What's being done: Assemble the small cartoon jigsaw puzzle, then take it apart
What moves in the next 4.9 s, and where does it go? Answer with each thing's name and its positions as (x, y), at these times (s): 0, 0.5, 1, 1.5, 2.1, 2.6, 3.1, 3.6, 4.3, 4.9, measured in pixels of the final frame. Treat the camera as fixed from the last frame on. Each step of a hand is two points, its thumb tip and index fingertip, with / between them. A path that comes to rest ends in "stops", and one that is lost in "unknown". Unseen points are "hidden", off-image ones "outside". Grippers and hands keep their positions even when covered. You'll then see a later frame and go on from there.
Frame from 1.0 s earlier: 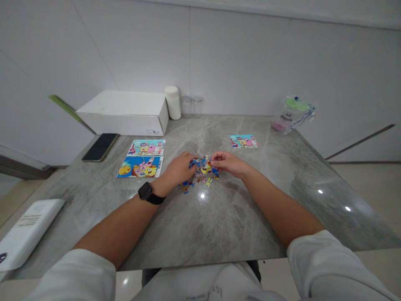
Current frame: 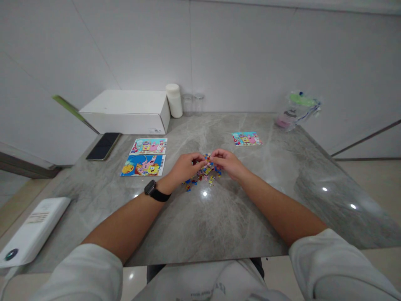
pile of colorful jigsaw puzzle pieces: (206, 171) (205, 171) (205, 171) (204, 169) (208, 169) stops
left hand: (207, 162)/(205, 165) (204, 160)/(206, 160) (206, 163)/(204, 163) (197, 163)/(199, 162) (207, 176)/(207, 173) (205, 174)/(206, 173) (203, 167)/(205, 168) (213, 172)/(216, 167) (206, 165)/(210, 163) (210, 168)/(210, 167)
right hand: (208, 159)/(212, 159) (211, 161)/(210, 162) (208, 160)/(209, 162) (212, 161)/(210, 160) (211, 172)/(207, 171) (212, 172)/(210, 171) (220, 171)/(218, 167) (222, 171)/(220, 169) (221, 164)/(219, 162) (215, 169)/(216, 167)

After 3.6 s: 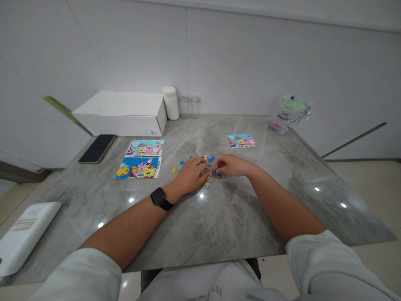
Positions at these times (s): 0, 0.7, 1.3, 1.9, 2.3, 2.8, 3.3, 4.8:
pile of colorful jigsaw puzzle pieces: (210, 170) (207, 170) (207, 171) (207, 171) (198, 171) stops
left hand: (209, 174)/(212, 169) (202, 167)/(206, 165) (207, 170)/(206, 169) (203, 169)/(203, 169) (185, 158)/(186, 155) (186, 165)/(188, 164) (186, 161)/(188, 159) (192, 160)/(197, 157)
right hand: (218, 172)/(216, 171) (218, 166)/(215, 164) (212, 171)/(212, 169) (218, 160)/(215, 159) (211, 165)/(210, 164) (207, 162)/(206, 160) (212, 163)/(210, 163) (212, 168)/(209, 167)

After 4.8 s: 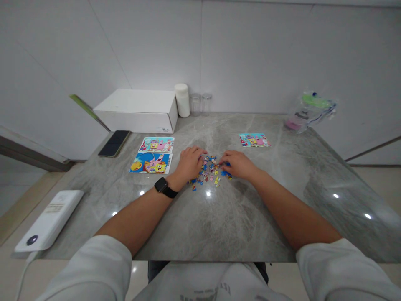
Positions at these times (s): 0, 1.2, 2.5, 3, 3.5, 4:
left hand: (202, 157)/(207, 155) (191, 153)/(198, 148) (188, 176)/(189, 169) (192, 179)/(196, 174) (203, 188)/(206, 185) (198, 195)/(200, 192)
right hand: (222, 167)/(219, 165) (214, 160)/(216, 162) (229, 172)/(224, 169) (224, 180)/(220, 177) (218, 186)/(215, 185) (222, 191)/(221, 190)

